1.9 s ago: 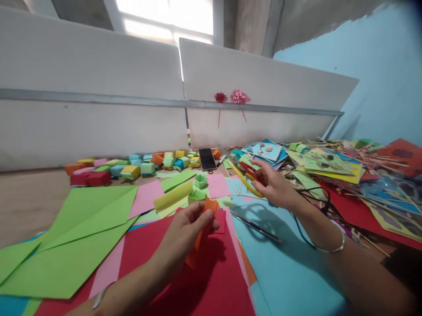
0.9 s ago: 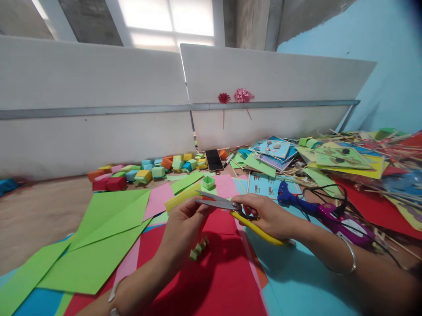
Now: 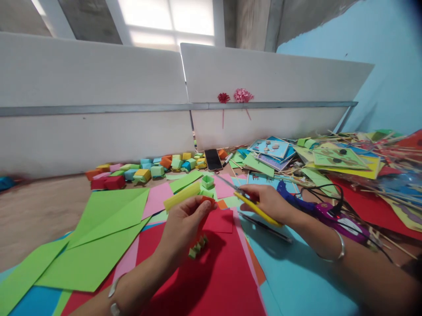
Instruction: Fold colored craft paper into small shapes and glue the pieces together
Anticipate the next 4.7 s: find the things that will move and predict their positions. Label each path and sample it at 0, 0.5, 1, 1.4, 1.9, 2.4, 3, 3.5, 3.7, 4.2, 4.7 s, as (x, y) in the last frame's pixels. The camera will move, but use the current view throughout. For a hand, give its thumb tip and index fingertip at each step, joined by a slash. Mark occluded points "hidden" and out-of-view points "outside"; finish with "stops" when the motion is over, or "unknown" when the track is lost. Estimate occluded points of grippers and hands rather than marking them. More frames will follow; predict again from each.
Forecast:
orange paper strip: (203, 219) (192, 212) (213, 227) (226, 236) (231, 235) (226, 257) (228, 248) (225, 240) (226, 246) (229, 241) (228, 241)
red and yellow scissors: (249, 201) (250, 192) (243, 188) (250, 187) stops
left hand: (217, 201)/(216, 206) (208, 192)/(204, 193) (241, 266)/(247, 279) (230, 245)/(223, 232) (203, 244)/(213, 252) (212, 267)/(215, 272) (221, 257)/(221, 258) (215, 244)/(216, 252) (215, 245)/(218, 241) (228, 249)/(218, 264) (222, 252)/(219, 265)
right hand: (241, 208)/(238, 199) (248, 198)/(247, 181) (248, 192)/(249, 183) (230, 221)/(231, 224) (243, 222)/(244, 230) (243, 243)/(247, 251) (239, 242)/(238, 237) (242, 250)/(240, 242) (241, 232)/(235, 234) (239, 244)/(245, 243) (237, 238)/(245, 238)

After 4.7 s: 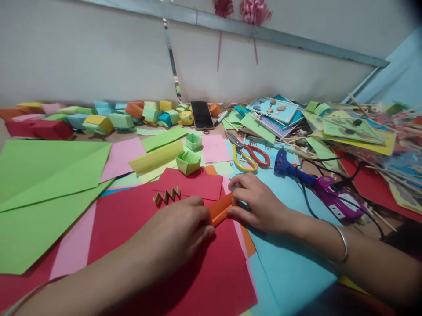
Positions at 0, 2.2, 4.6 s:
orange paper strip: (216, 212) (215, 212) (209, 185)
right hand: (226, 209)/(236, 210) (238, 214)/(247, 226) (239, 191)/(237, 195)

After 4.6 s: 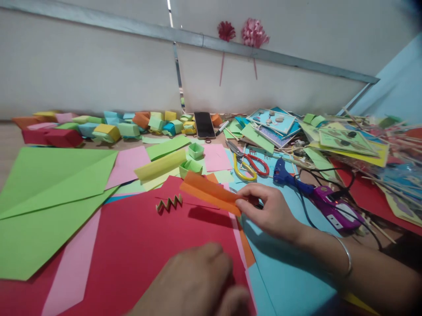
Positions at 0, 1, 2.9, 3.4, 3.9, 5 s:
orange paper strip: (210, 193) (219, 230) (211, 228) (213, 227) (214, 227) (211, 230)
left hand: (232, 261)/(225, 276) (203, 245)/(201, 255) unknown
right hand: (238, 200)/(236, 204) (230, 220)/(233, 226) (236, 215)/(243, 219) (239, 231)/(248, 246) stops

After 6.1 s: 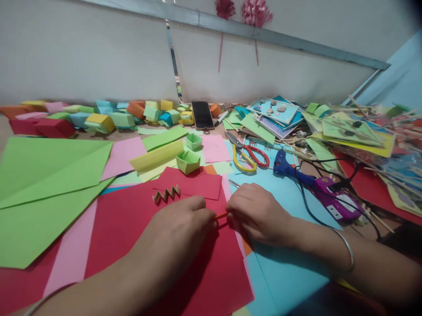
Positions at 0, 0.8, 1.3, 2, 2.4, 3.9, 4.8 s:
orange paper strip: (220, 218) (223, 188) (238, 223) (224, 209) (226, 210) (220, 193) (210, 179)
right hand: (230, 212)/(228, 216) (240, 194)/(241, 205) (256, 242)/(216, 231) (232, 215)/(238, 227) (231, 215)/(238, 226) (245, 189)/(248, 188) (253, 191)/(240, 194)

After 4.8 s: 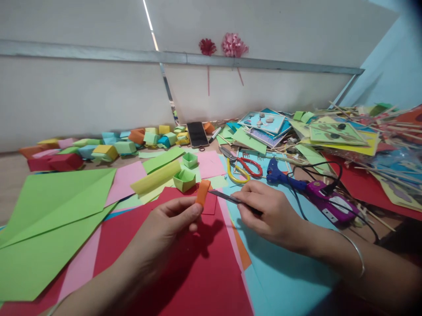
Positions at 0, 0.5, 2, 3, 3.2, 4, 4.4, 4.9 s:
orange paper strip: (202, 195) (204, 195) (214, 208) (223, 226) (216, 233) (219, 237) (220, 233) (217, 238)
slim dark craft knife: (234, 200) (237, 200) hidden (262, 194) stops
left hand: (204, 206)/(199, 206) (205, 205)/(200, 206) (204, 213)/(206, 217) (223, 232)/(218, 240) (223, 237)/(223, 236) (222, 223)/(216, 244) (227, 228)/(217, 237) (226, 224)/(219, 231)
right hand: (243, 202)/(232, 206) (245, 200)/(233, 204) (233, 205)/(228, 189) (227, 216)/(231, 233) (224, 220)/(225, 232) (223, 225)/(222, 227) (224, 221)/(223, 223) (221, 215)/(222, 224)

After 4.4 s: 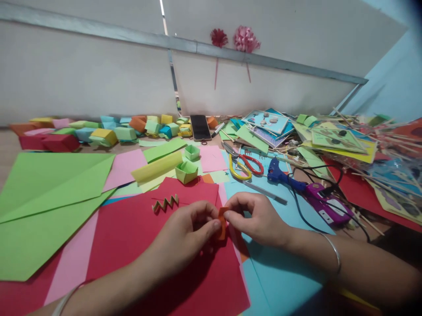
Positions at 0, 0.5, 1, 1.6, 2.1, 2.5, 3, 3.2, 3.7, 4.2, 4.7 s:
orange paper strip: (222, 225) (220, 230) (222, 207) (223, 215) (226, 217) (223, 218) (222, 221) (212, 203) (206, 199) (209, 199) (211, 200)
slim dark craft knife: (264, 191) (264, 191) (264, 191) (264, 191) (264, 191) (264, 191) (264, 191) (261, 190) (253, 188) (228, 208) (226, 208)
left hand: (230, 220)/(219, 228) (230, 217)/(221, 223) (217, 213)/(216, 228) (214, 219)/(205, 241) (220, 222)/(204, 245) (219, 223)/(203, 246) (220, 220)/(221, 225) (215, 207)/(212, 213) (213, 199)/(208, 204) (213, 204)/(211, 204) (213, 204)/(214, 204)
right hand: (226, 214)/(224, 216) (224, 208)/(224, 216) (229, 203)/(222, 200) (228, 213)/(224, 214) (232, 206)/(233, 211) (226, 220)/(227, 218) (224, 215)/(225, 220) (248, 188)/(246, 188) (259, 190)/(254, 194) (228, 211)/(209, 195) (227, 213)/(207, 195)

